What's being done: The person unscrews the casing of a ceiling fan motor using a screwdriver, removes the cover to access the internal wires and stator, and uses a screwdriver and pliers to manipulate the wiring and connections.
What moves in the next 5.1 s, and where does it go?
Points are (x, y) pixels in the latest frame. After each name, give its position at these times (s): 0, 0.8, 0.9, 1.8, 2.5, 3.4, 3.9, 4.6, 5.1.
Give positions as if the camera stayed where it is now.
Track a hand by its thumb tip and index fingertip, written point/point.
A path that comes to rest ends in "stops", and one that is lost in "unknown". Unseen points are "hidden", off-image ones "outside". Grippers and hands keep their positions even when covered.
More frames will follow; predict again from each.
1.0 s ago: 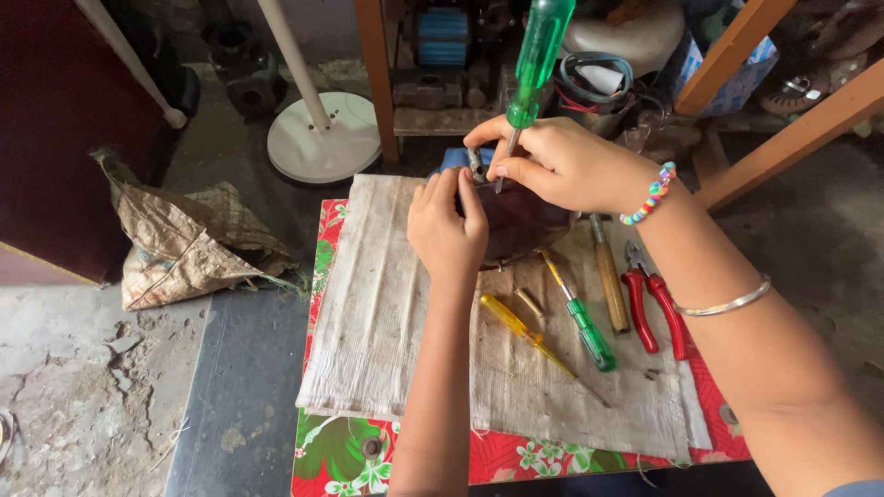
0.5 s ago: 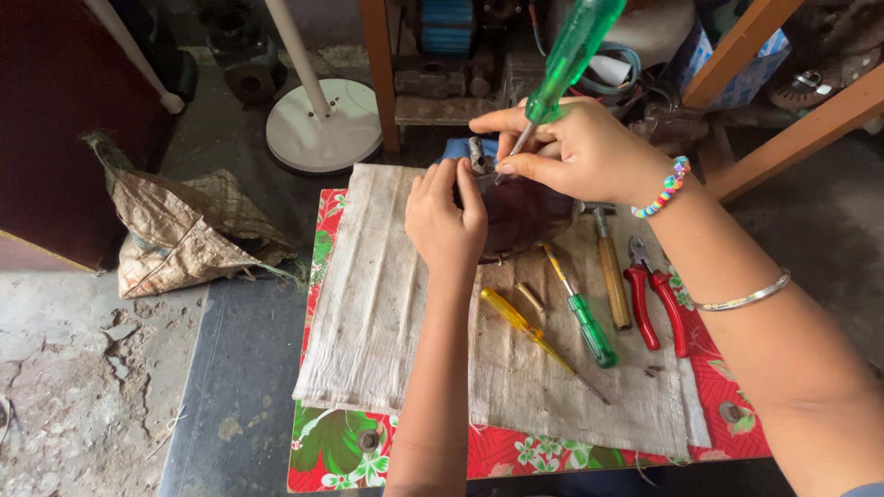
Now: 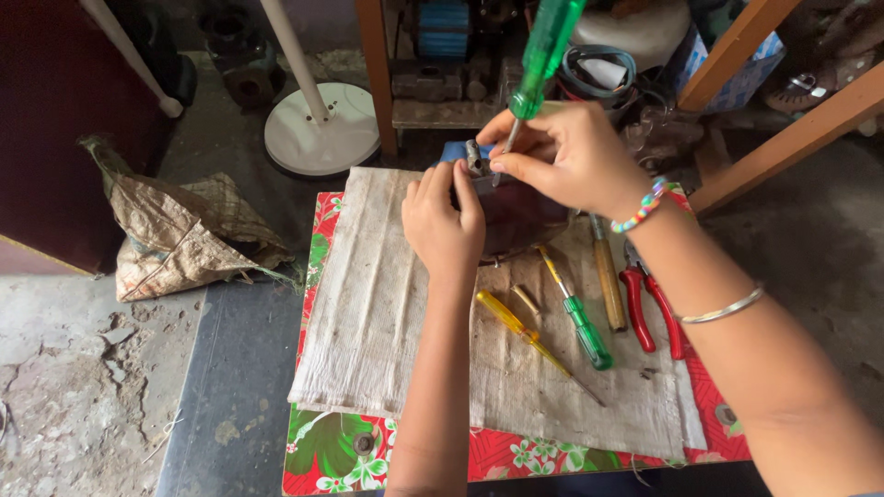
large green-handled screwdriver: (530, 91) (564, 102) (561, 106) (546, 95) (636, 96) (594, 89) (594, 86) (572, 85) (575, 96)
left hand: (462, 167)/(466, 170) (514, 186)/(504, 171) (513, 181)/(503, 168) (531, 182)/(502, 168) (524, 230)/(497, 138) (555, 208)/(506, 146) (555, 209)/(506, 146) (553, 211)/(503, 150) (554, 208)/(507, 142)
right hand: (498, 170)/(486, 143) (515, 171)/(506, 147) (511, 172)/(505, 148) (537, 73)/(549, 67) (657, 74)/(662, 46) (611, 77)/(613, 50) (602, 68)/(599, 64) (571, 78)/(562, 81) (567, 36)/(567, 83)

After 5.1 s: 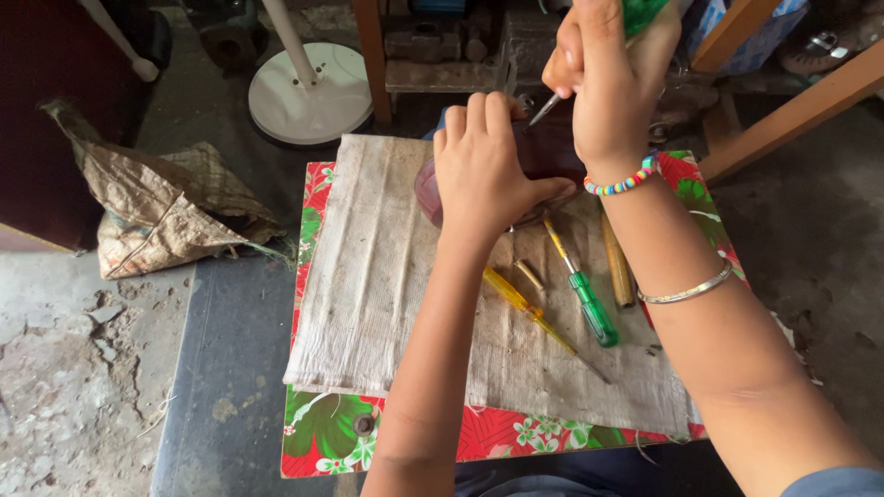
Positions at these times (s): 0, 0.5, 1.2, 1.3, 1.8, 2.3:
right hand: outside/(587, 43) outside/(592, 37) outside/(629, 15) outside/(617, 21) (616, 32)/(633, 17) (596, 43)/(598, 20)

